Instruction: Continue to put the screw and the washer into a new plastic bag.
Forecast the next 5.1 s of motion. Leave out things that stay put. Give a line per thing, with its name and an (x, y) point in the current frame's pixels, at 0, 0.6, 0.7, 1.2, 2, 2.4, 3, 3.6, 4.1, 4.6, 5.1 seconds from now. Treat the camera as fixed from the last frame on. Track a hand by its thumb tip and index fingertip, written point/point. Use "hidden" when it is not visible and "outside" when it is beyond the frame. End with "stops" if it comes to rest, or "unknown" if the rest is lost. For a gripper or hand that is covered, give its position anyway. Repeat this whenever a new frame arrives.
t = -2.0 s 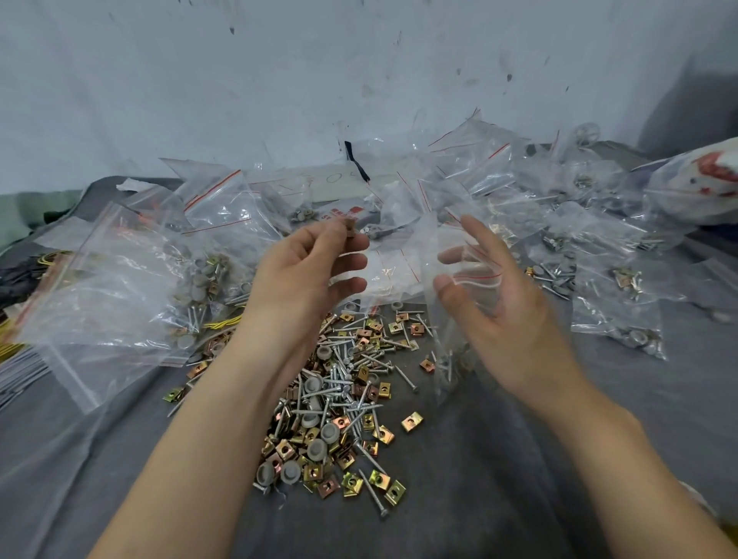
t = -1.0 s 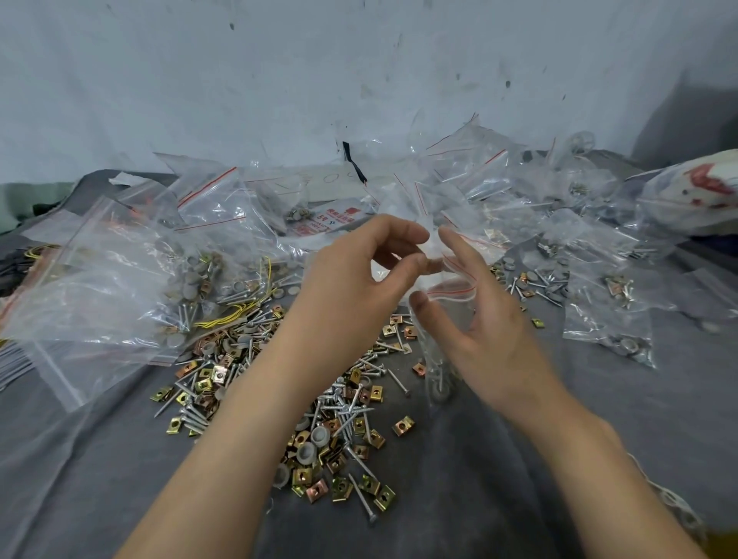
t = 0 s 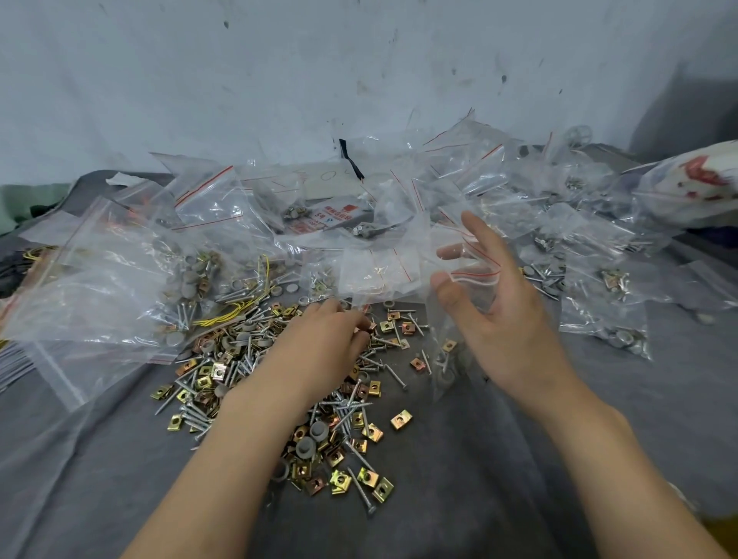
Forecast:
brass clip washer: hidden hidden hidden (361, 292) (395, 249) (418, 220) hidden hidden hidden hidden hidden
left hand: (368, 328)/(371, 317) (360, 312)/(365, 310) (359, 303)/(365, 298) (357, 297)/(374, 283) (352, 275)/(370, 276) (413, 216)/(419, 207) (374, 237)/(367, 219) (369, 326)/(372, 313) (371, 335)/(368, 329) (372, 304)/(367, 298) (338, 316)/(342, 309)
right hand: (439, 278)/(466, 212) (447, 274)/(473, 207) (446, 275)/(474, 208) (432, 278)/(458, 214) (433, 281)/(456, 218) (424, 283)/(446, 222) (433, 282)/(455, 219) (444, 279)/(466, 216) stops

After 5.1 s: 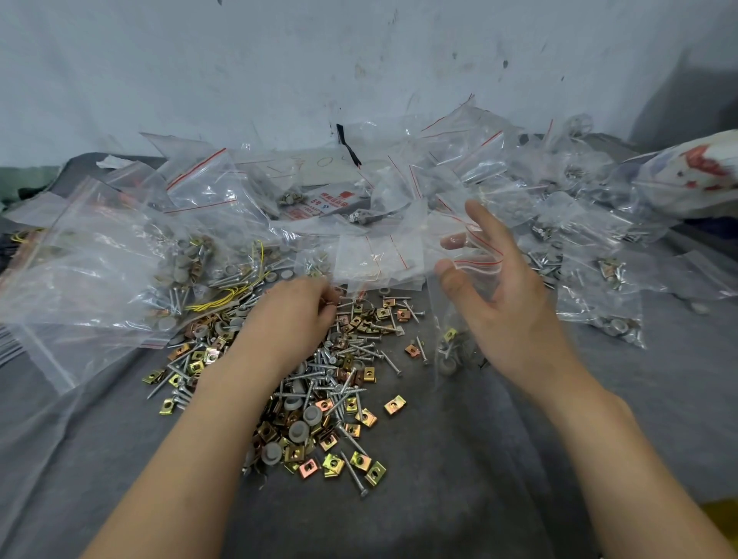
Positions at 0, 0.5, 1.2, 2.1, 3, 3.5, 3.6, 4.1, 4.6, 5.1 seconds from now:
copper-colored clip washer: hidden hidden hidden hidden (367, 277) (393, 227) (414, 223) hidden hidden hidden
left hand: (332, 302)/(336, 295) (352, 317)/(350, 309) (336, 313)/(343, 310) (367, 308)/(362, 310) (360, 284)/(376, 266) (383, 229)/(387, 198) (404, 220)/(414, 191) (395, 211)/(405, 192) (381, 332)/(381, 315) (403, 401)/(401, 380)

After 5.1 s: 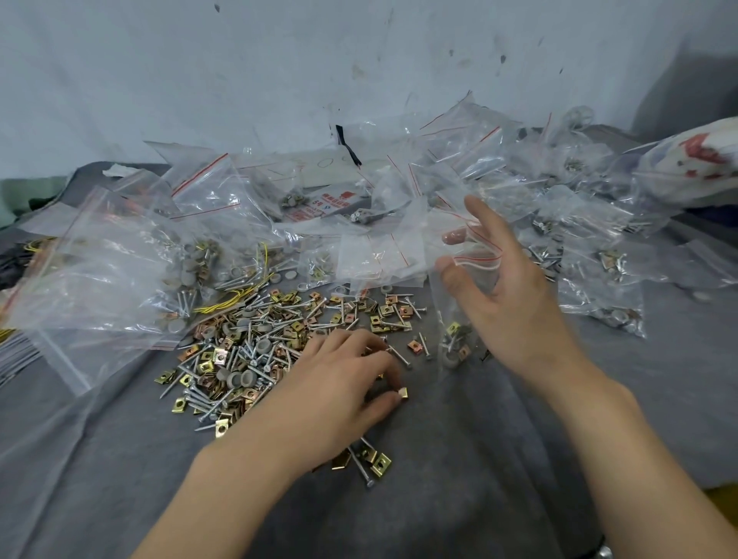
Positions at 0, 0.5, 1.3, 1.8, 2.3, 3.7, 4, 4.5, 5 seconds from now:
small metal washer: hidden hidden (374, 320) (371, 274) (382, 225) hidden hidden hidden hidden
left hand: (406, 394)/(404, 375) (365, 355)/(383, 336) (373, 322)/(377, 324) (361, 271)/(365, 268) (375, 226)/(395, 209) (367, 361)/(382, 351) (376, 372)/(389, 358) (383, 342)/(363, 348) (389, 332)/(369, 332)

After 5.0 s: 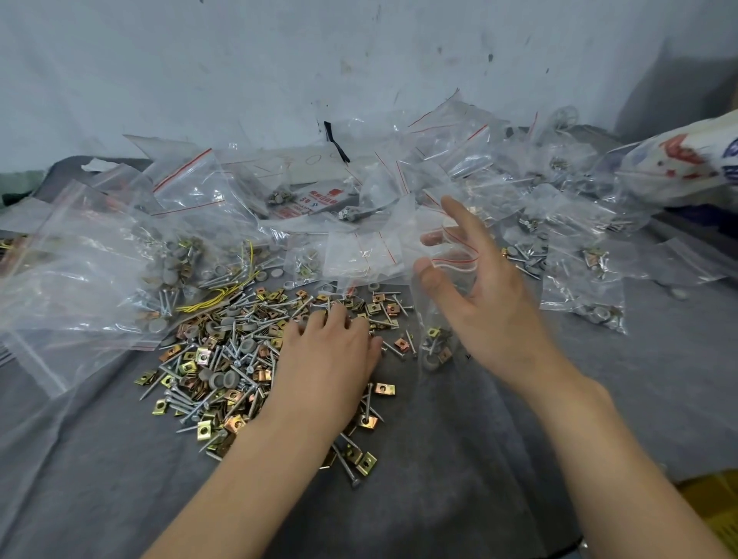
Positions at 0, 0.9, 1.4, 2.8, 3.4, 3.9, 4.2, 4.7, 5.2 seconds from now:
dark metal clip washer: hidden hidden hidden hidden hidden hidden hidden (350, 354) (390, 206)
left hand: (376, 329)/(356, 330) (398, 209)/(408, 198) (368, 204)/(376, 196) (344, 374)/(354, 355) (356, 358)/(353, 348) (353, 365)/(359, 356) (359, 366)/(356, 360) (354, 350)/(353, 344) (390, 208)/(404, 199)
right hand: (422, 262)/(442, 200) (412, 265)/(431, 204) (418, 263)/(440, 201) (407, 269)/(427, 202) (406, 270)/(425, 203) (406, 271)/(424, 204) (404, 271)/(422, 205) (404, 270)/(422, 205) (411, 264)/(433, 203)

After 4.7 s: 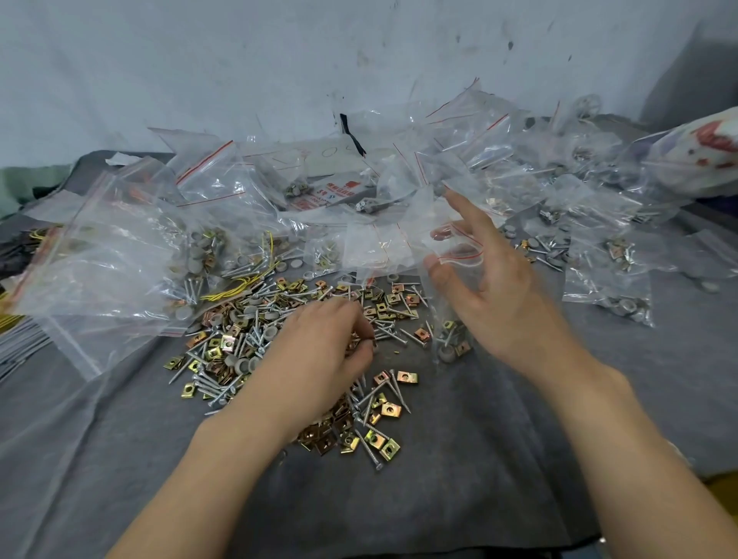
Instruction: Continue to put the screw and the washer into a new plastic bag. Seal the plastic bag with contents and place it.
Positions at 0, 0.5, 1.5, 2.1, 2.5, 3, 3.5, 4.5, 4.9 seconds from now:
clear zip bag with red seal: (452, 294) (455, 294) (453, 297) (420, 284) (417, 290) stops
dark metal clip washer: (372, 342) (418, 194) hidden hidden hidden hidden hidden hidden hidden
left hand: (376, 338)/(375, 333) (417, 196)/(432, 186) (442, 251)/(446, 257) (374, 237)/(388, 232) (379, 241)/(379, 213) (367, 246)/(371, 253) (378, 243)/(380, 255) (397, 246)/(401, 252) (400, 248)/(403, 250)
right hand: (429, 259)/(446, 195) (437, 253)/(458, 192) (423, 277)/(455, 187) (466, 220)/(455, 216) (451, 232)/(439, 221) (453, 230)/(441, 226) (454, 231)/(445, 224) (451, 230)/(439, 227) (446, 233)/(435, 229)

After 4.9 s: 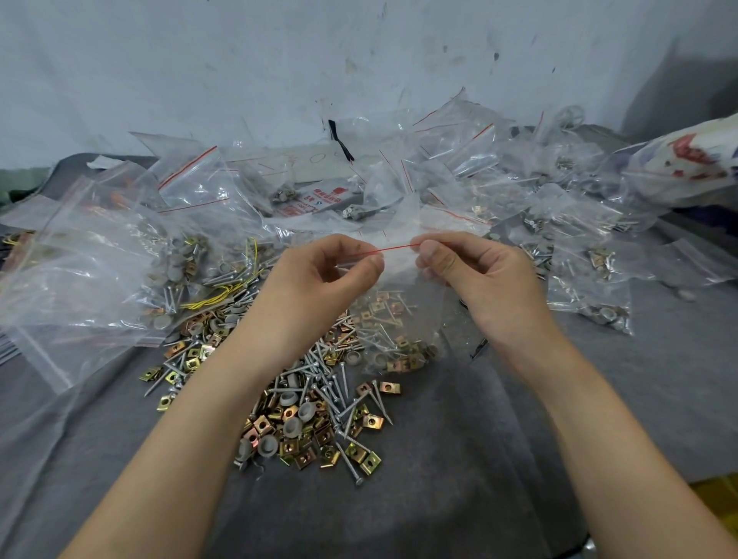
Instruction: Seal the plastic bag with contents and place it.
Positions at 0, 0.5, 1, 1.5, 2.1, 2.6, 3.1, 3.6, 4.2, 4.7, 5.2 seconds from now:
clear zip bag with red seal: (393, 302) (391, 306) (391, 305) (391, 306) (394, 311) (397, 316) (394, 314) (396, 313) (404, 305) (422, 304) (473, 281)
left hand: (381, 258)/(384, 259) (381, 263)/(383, 270) (387, 259)/(389, 267) (397, 260)/(400, 262) (403, 262)/(408, 265) (411, 263)/(416, 264) (409, 257)/(415, 256) (404, 261)/(408, 263) (416, 254)/(417, 262) (422, 254)/(423, 256) (412, 269)/(416, 273)
right hand: (427, 243)/(415, 240) (412, 253)/(404, 246) (403, 273)/(400, 266) (399, 274)/(398, 273) (397, 276)/(392, 274) (394, 275)/(391, 280) (396, 278)/(389, 279) (397, 280)/(394, 274) (438, 238)/(428, 249) (437, 224)/(424, 239) (524, 204)/(498, 219)

